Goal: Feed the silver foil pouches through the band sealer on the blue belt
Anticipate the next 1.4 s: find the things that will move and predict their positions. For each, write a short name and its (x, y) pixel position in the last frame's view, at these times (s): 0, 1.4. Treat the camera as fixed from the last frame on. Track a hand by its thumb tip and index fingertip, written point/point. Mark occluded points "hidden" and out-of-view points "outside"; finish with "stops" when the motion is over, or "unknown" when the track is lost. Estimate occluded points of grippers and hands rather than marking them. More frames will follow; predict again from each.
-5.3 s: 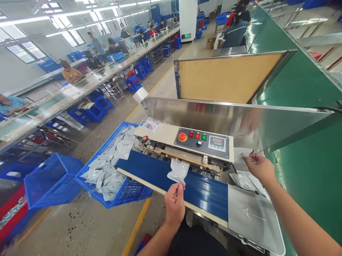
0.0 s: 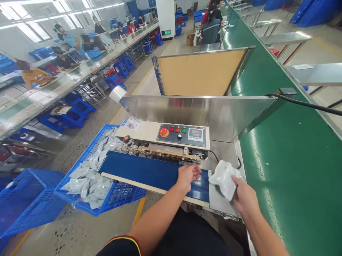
left hand: (200, 164)/(200, 171) (170, 171)/(173, 171)

